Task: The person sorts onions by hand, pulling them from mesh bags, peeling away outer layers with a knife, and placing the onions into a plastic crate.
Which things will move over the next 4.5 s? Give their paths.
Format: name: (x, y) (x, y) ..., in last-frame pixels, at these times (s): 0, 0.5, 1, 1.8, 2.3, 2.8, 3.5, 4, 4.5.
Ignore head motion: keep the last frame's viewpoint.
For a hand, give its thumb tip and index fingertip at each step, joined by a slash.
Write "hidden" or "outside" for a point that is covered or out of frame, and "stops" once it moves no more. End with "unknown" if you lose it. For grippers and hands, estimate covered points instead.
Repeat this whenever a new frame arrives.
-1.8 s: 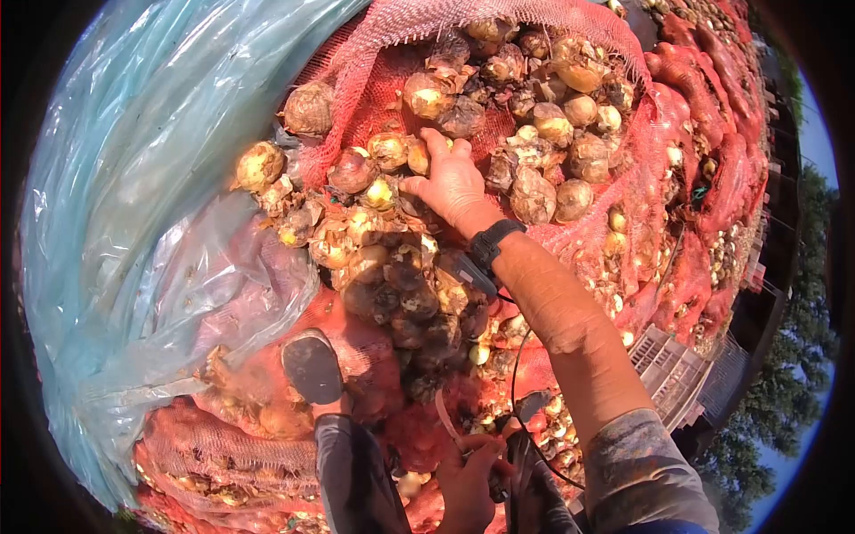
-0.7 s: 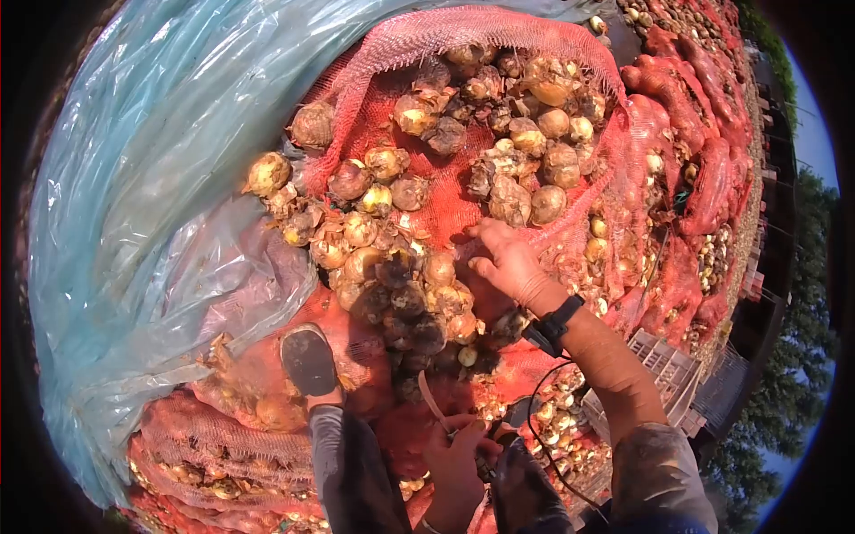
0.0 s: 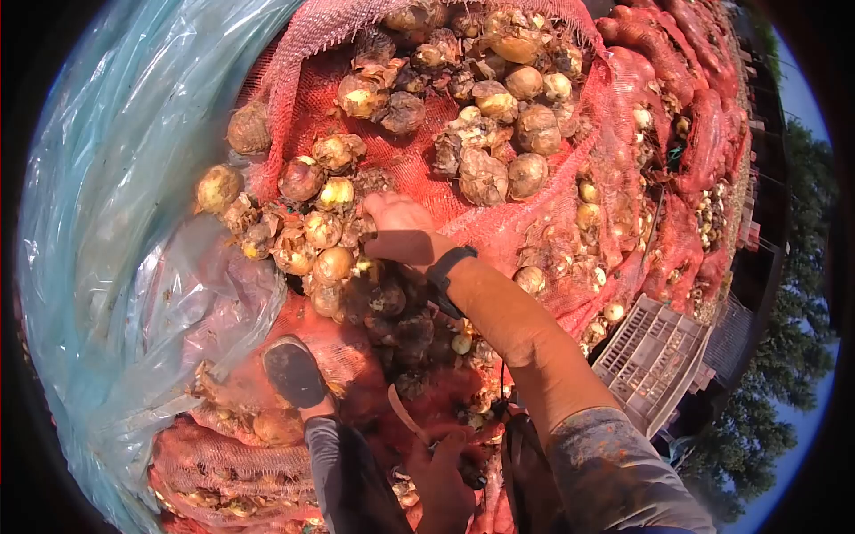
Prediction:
curved knife: (413, 425) hidden hidden hidden outside (444, 437) (308, 377) (317, 358) (354, 368)
open red mesh bag: (421, 140) (421, 140) (421, 140) (421, 140) (421, 140) (421, 140) (428, 99) (420, 94) (436, 72)
white plastic crate: (651, 364) (651, 364) (668, 374) (672, 390) (671, 358) stops
brown onion: (375, 214) (699, 367) hidden hidden hidden hidden hidden hidden hidden
left hand: (458, 435)/(453, 431) (518, 414)/(515, 411) (472, 498)/(462, 492) unknown
right hand: (372, 248)/(373, 212) (695, 373)/(706, 357) (648, 402)/(666, 391) (662, 441)/(660, 433) (695, 361)/(692, 346) (555, 252)/(546, 237) outside outside (611, 73)/(598, 61)

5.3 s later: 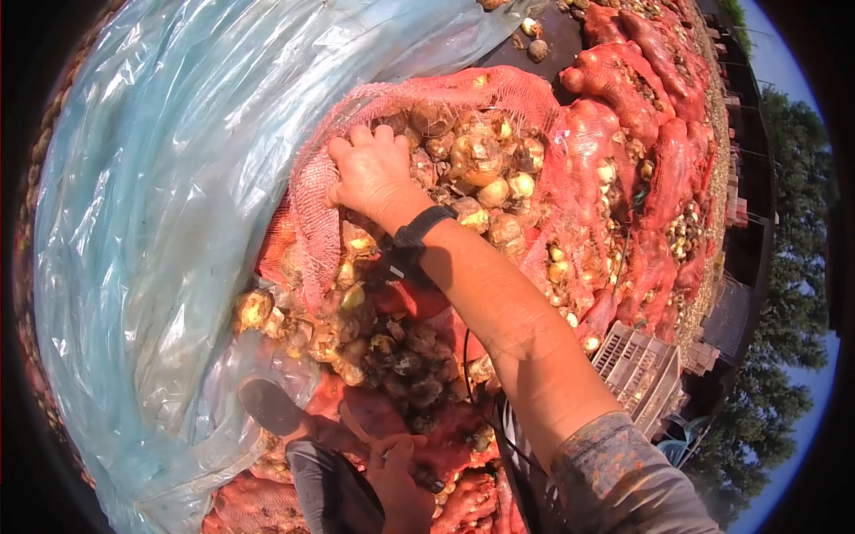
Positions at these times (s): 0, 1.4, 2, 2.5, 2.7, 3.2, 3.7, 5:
curved knife: (365, 435) (413, 420) (372, 435) (359, 429) (364, 426) (389, 422) (395, 413) (424, 407)
open red mesh bag: (421, 207) (422, 217) (394, 223) (408, 214) stops
large golden onion: (477, 158) (477, 158) (477, 158) (477, 158) (477, 158) (477, 158) (473, 141) (618, 330)
left hand: (404, 444)/(406, 441) (450, 429)/(451, 427) (411, 448)/(412, 444) (402, 441)/(404, 439) (407, 439)/(409, 437) (429, 435)/(430, 433) (437, 424)/(434, 421) (461, 419)/(462, 417)
right hand: (337, 196)/(340, 149) (641, 393)/(649, 389) (314, 173)/(287, 153) (306, 189)/(293, 162) (323, 206)/(303, 174) (449, 247)/(440, 236) (456, 150)/(468, 136) (612, 341)/(628, 317)

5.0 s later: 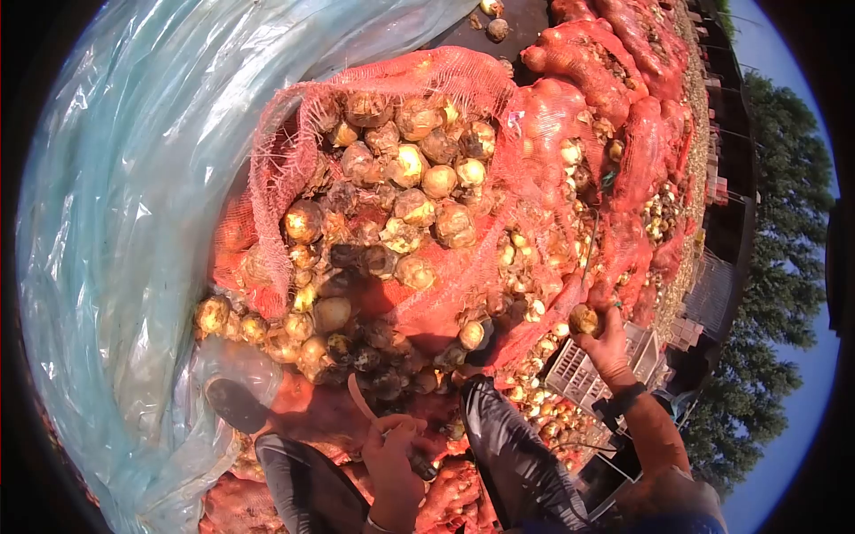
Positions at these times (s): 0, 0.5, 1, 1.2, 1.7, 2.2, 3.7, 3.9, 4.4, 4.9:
curved knife: (367, 411) (370, 408) (360, 408) (360, 409) (356, 410) (365, 410) (358, 405) (354, 402) (357, 407) (382, 401)
reddish brown onion: hidden hidden hidden hidden hidden hidden (390, 174) (390, 174) (387, 174) (615, 357)
left hand: (405, 423)/(406, 421) (407, 421)/(407, 418) (398, 420)/(398, 418) (398, 421)/(397, 419) (394, 421)/(395, 419) (403, 422)/(407, 421) (398, 413)/(394, 412) (397, 411)/(393, 410) (399, 417)/(396, 415) (417, 411)/(415, 410)
right hand: (575, 334)/(593, 308) (477, 224)/(489, 208) (435, 206)/(443, 183) (419, 211)/(436, 195) (395, 188)/(416, 152) (394, 191)/(405, 158) (422, 194)/(425, 172) (454, 213)/(455, 190) (404, 197)/(383, 181) (606, 372)/(609, 345)

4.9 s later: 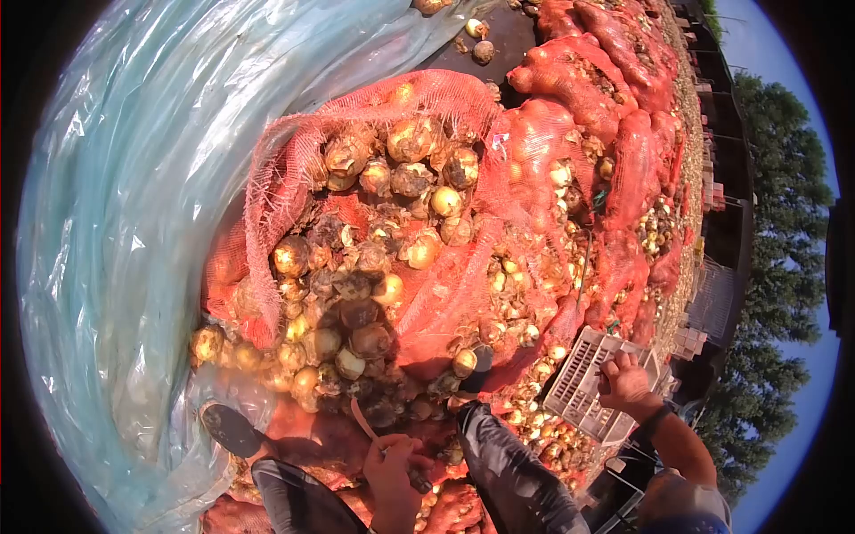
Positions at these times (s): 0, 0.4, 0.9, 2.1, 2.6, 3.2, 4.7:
right hand: (601, 395)/(603, 368) (493, 250)/(493, 219) (419, 282)/(414, 256) (491, 229)/(498, 217) (423, 197)/(429, 203) (412, 218)/(421, 189) (399, 181)/(408, 168)

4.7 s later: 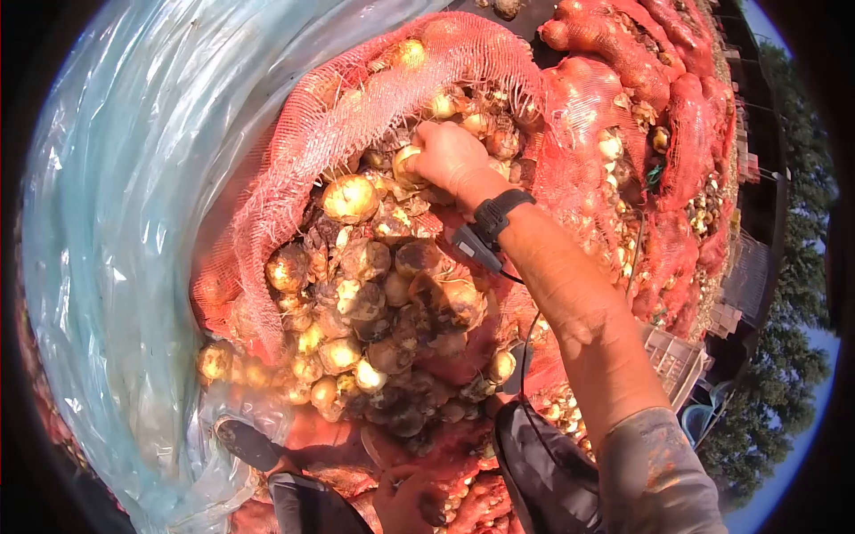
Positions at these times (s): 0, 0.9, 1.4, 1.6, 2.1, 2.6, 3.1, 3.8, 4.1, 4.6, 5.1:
curved knife: (379, 462) (396, 447) (385, 463) (403, 464) (377, 484) (367, 480) (356, 485) (385, 477) (343, 487) (340, 490) (372, 487)
open red mesh bag: (381, 200) (381, 200) (386, 191) (398, 187) (410, 209) (402, 212) (365, 225) stops
large brown onion: hidden hidden hidden hidden hidden (340, 375) (340, 375) (340, 375) (328, 374) (413, 394) (682, 431)
left hand: (420, 474)/(419, 466) (444, 474)/(450, 464) (428, 469)/(427, 462) (438, 471)/(435, 465) (418, 496)/(415, 490) (406, 492)/(407, 489) (395, 497)/(392, 491) (419, 488)/(418, 484) (376, 495)/(375, 490) (374, 498)/(375, 493) (408, 495)/(408, 492)
right hand: (413, 163)/(424, 145) (678, 381)/(697, 359) (537, 134)/(551, 106) (560, 153)/(557, 148) (599, 405)/(581, 382) (626, 157)/(626, 151) (371, 357)/(344, 338) (612, 412)/(615, 383) (343, 392)/(316, 372) (438, 380)/(419, 371) (684, 424)/(706, 393)

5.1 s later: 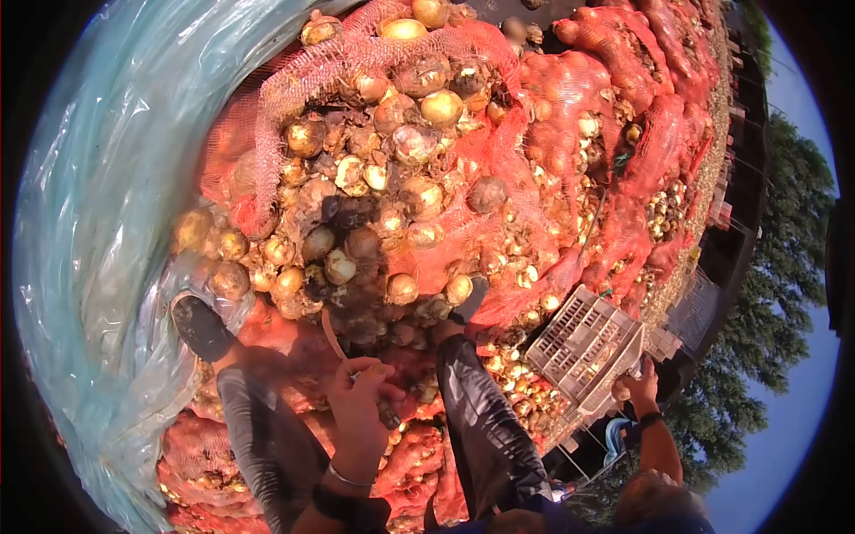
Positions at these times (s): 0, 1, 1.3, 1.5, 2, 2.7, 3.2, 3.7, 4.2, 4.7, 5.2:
curved knife: (339, 352) (350, 354) (359, 349) (352, 350) (229, 380) (320, 358) (299, 359) (316, 341) (373, 363) (580, 358) (613, 307)
dark brown onion: (486, 195) (561, 313) (645, 373) hidden hidden hidden hidden hidden hidden hidden hidden
flaky brown onion: (422, 75) (422, 75) (422, 75) (422, 75) (422, 75) (422, 75) (414, 74) (431, 97) (586, 283) (604, 383) hidden
left hand: (375, 365)/(375, 363) (384, 368)/(384, 367) (392, 365)/(390, 363) (384, 363)/(380, 361) (263, 387)/(271, 382) (360, 371)/(357, 368) (336, 371)/(336, 368) (358, 355)/(356, 353) (409, 378)/(400, 376) (593, 366)/(586, 368) (624, 327)/(611, 332)
right hand: (626, 381)/(648, 356) (559, 325)/(562, 299) (635, 383)/(661, 361) (578, 340)/(591, 314) (236, 295)/(223, 282) (592, 345)/(600, 323) (409, 73)/(430, 60) (387, 147)/(412, 116) (582, 290)/(598, 275) (601, 382)/(605, 377) (606, 307)/(602, 298)

